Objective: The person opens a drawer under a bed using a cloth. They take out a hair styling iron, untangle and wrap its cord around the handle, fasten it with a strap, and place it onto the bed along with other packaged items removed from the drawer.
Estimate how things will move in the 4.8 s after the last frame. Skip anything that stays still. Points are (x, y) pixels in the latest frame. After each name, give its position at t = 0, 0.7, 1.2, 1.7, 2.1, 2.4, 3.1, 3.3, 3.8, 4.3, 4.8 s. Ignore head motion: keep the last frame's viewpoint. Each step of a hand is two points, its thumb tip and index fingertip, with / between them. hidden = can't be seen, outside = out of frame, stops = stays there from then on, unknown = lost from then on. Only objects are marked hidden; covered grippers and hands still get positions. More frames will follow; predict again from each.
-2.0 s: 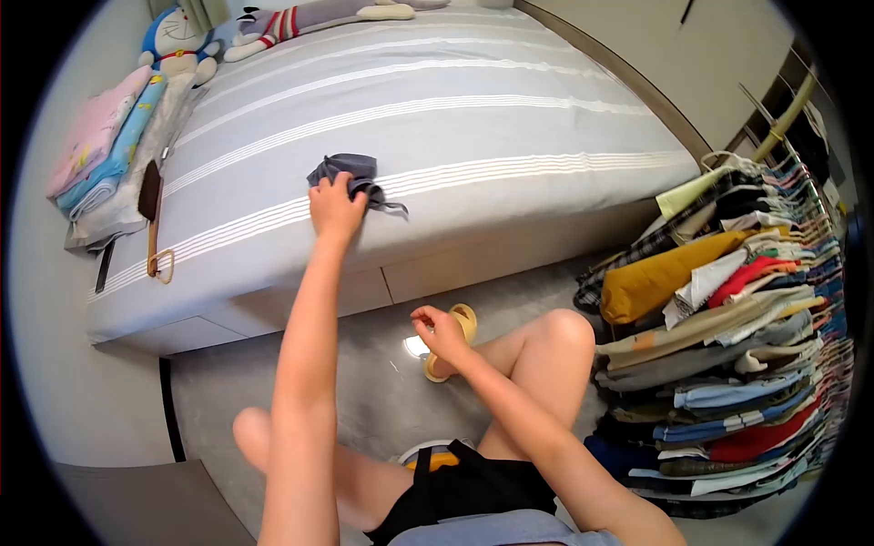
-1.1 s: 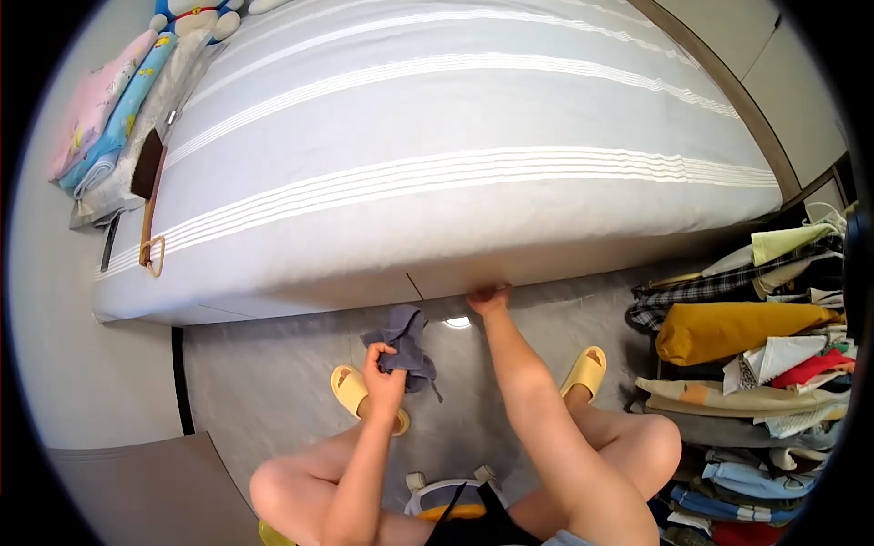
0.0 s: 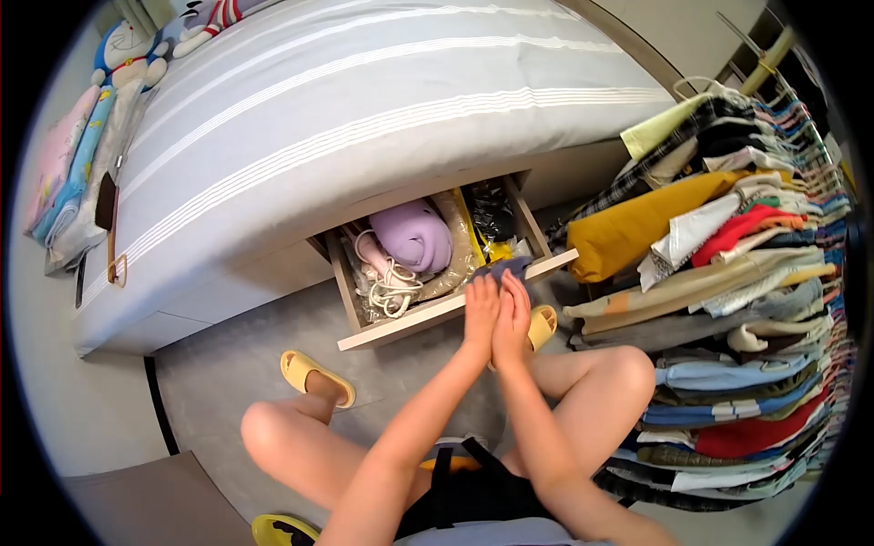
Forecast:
dark blue-gray cloth: (501, 270) (562, 270) (521, 293) (499, 305) (485, 313) (544, 283) (385, 349) (341, 375) (355, 333) (352, 262) (363, 359)
left hand: (503, 298)/(501, 274) (442, 333)/(424, 339) (441, 334)/(425, 337) (440, 322)/(423, 324) (434, 319)/(420, 318) (411, 325)/(417, 319) (343, 360)/(356, 351) (315, 376)/(333, 362) (359, 346)/(351, 332) (347, 267)/(343, 256) (359, 365)/(360, 351)
right hand: (506, 294)/(503, 281) (545, 293)/(556, 272) (483, 310)/(519, 295) (554, 283)/(552, 278) (503, 301)/(505, 303) (515, 295)/(537, 291) (394, 373)/(388, 352) (354, 399)/(339, 382) (415, 338)/(433, 345) stops

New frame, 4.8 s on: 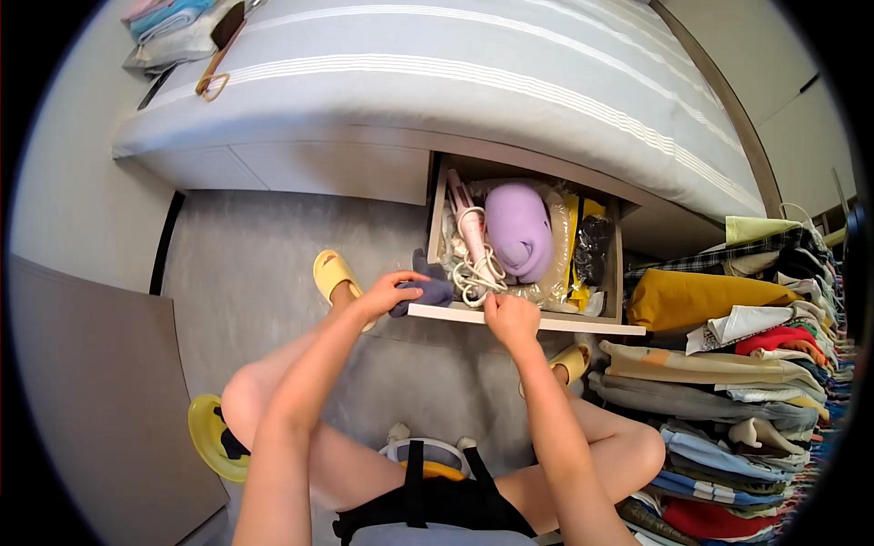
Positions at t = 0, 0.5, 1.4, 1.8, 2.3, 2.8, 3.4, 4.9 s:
dark blue-gray cloth: (427, 288) (444, 218) (407, 289) (457, 326) (423, 303) (588, 324) (427, 307) (590, 324)
left hand: (422, 292)/(427, 280) (425, 214)/(431, 206) (398, 304)/(413, 284) (457, 369)/(466, 349) (442, 301)/(438, 300) (457, 291)/(450, 292) (456, 287)/(448, 290) (452, 309)/(443, 313)
right hand: (491, 295)/(499, 309) (474, 291)/(484, 306) (477, 296)/(484, 305) (477, 342)/(480, 322) (455, 308)/(435, 290) (601, 323)/(593, 318) (471, 300)/(455, 281) (568, 319)/(573, 320)

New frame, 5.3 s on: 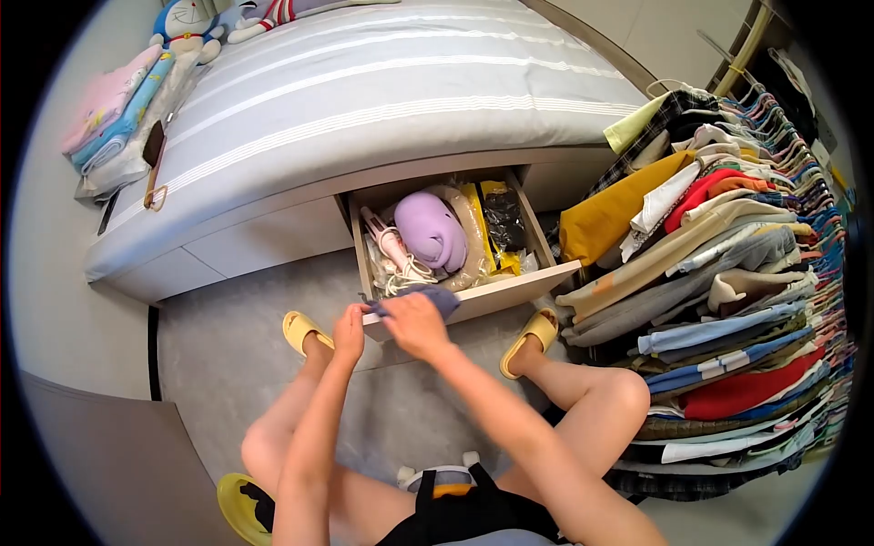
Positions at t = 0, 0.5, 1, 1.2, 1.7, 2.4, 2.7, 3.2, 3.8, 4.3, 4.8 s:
dark blue-gray cloth: (426, 299) (457, 298) (367, 251) (297, 162) (274, 154) (270, 168) stops
purple rounded gadget: (430, 231) (430, 231) (430, 231) (430, 231) (429, 230) (440, 233) (440, 233) (488, 200) (416, 81) (381, 83) (381, 83)
pink hair styling iron with white cord: (391, 246) (391, 246) (391, 246) (391, 246) (391, 246) (390, 244) (379, 233) (401, 212) (326, 121) (387, 112) (391, 152)
left hand: (355, 306)/(364, 308) (367, 310)/(368, 315) (363, 254)/(349, 232) (297, 161)/(275, 151) (304, 147)/(286, 128) (417, 263)/(403, 266) (390, 251)/(388, 251) (368, 250)/(387, 246) (337, 140)/(346, 137) (399, 172)/(403, 150) (418, 180)/(418, 181)
right hand: (388, 320)/(388, 305) (411, 297)/(421, 300) (389, 218)/(363, 223) (415, 220)/(425, 211) (435, 238)/(460, 218) (457, 238)/(473, 230) (459, 236)/(472, 233) (527, 214)/(511, 208) (435, 91)/(457, 82) (400, 187)/(397, 166) (406, 220)/(400, 219)

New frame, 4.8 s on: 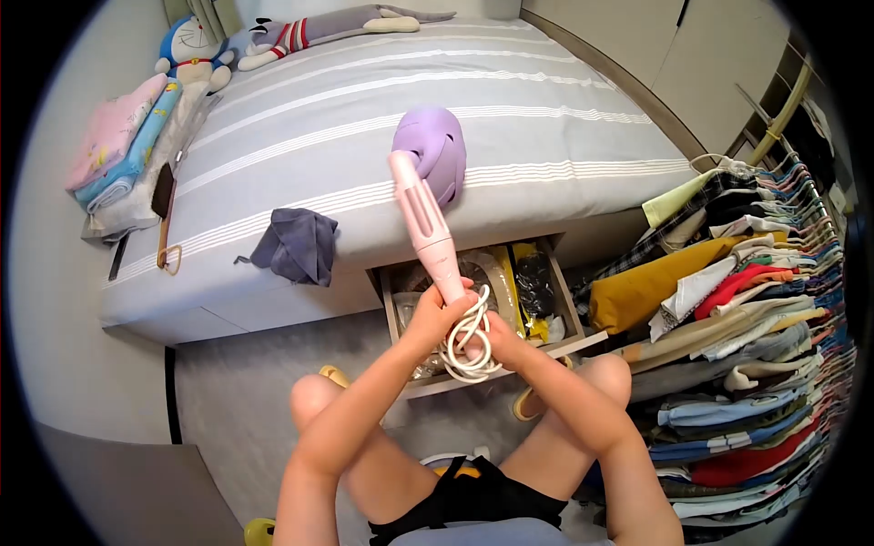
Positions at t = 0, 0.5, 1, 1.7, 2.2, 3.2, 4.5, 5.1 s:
pink hair styling iron with white cord: (437, 251) (504, 331) (540, 313) (525, 327) (521, 332) (537, 323) (538, 320) (548, 310)
left hand: (470, 293)/(467, 286) (490, 368)/(496, 355) (469, 391)/(469, 354) (450, 348)/(455, 326) (447, 336)/(458, 345) (415, 344)/(407, 320) (468, 380)/(474, 371) (462, 373)/(461, 367)
right hand: (459, 336)/(449, 327) (481, 355)/(464, 341) (556, 281)/(535, 288) (526, 312)/(512, 314) (519, 311)/(509, 319) (535, 298)/(533, 312) (531, 306)/(533, 320) (520, 309)/(521, 320)

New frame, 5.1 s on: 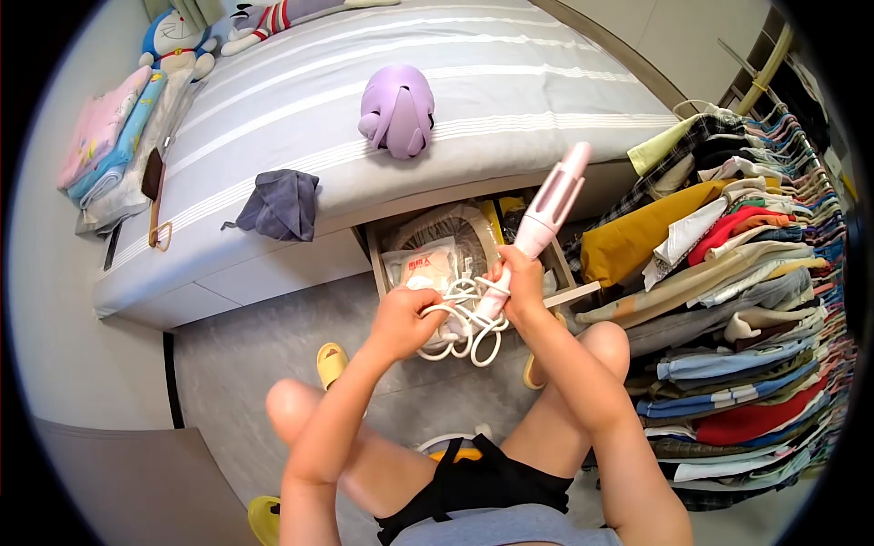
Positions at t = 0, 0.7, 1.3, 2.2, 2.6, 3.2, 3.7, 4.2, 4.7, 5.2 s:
pink hair styling iron with white cord: (527, 243) (487, 262) (486, 262) (446, 269) (450, 270) (450, 280) (443, 278) (434, 273) (444, 267) (415, 282)
left hand: (443, 314)/(441, 308) (428, 292)/(434, 292) (414, 274)/(427, 277) (430, 284)/(432, 259) (446, 290)/(438, 275) (440, 299)/(439, 289) (420, 275)/(414, 259) (425, 275)/(419, 260) (402, 255)/(394, 281) (338, 236)/(346, 265)
right hand: (501, 247)/(502, 259) (475, 264)/(475, 275) (480, 247)/(471, 261) (466, 270)/(458, 285) (461, 283)/(456, 285) (448, 300)/(453, 295) (452, 301)/(453, 298) (451, 297)/(442, 288) (472, 255)/(471, 249) (465, 268)/(467, 258)

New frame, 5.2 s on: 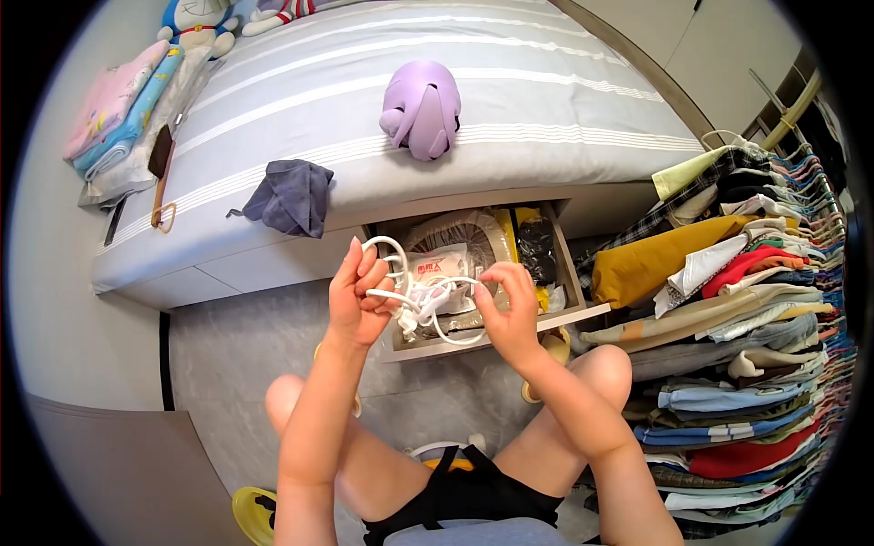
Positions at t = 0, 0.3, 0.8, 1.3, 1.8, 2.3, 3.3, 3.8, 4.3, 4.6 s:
pink hair styling iron with white cord: (430, 296) (423, 301) (426, 286) (425, 304) (422, 285) (433, 291) (471, 300) (466, 286) (481, 259) (496, 255)
left hand: (351, 240)/(358, 273) (356, 243)/(362, 279) (401, 262)/(400, 261) (400, 268)/(395, 268) (357, 247)/(356, 240) (398, 309)/(400, 292) (308, 246)/(325, 239) (410, 326)/(452, 314) (443, 310)/(438, 296) (460, 342)/(444, 310)
right hand: (484, 286)/(487, 275) (447, 312)/(442, 305) (483, 279)/(472, 274) (474, 299)/(465, 247) (493, 278)/(479, 263) (452, 276)/(410, 300) (505, 247)/(501, 266) (490, 276)/(472, 282) (480, 341)/(476, 353) (473, 297)/(452, 276)

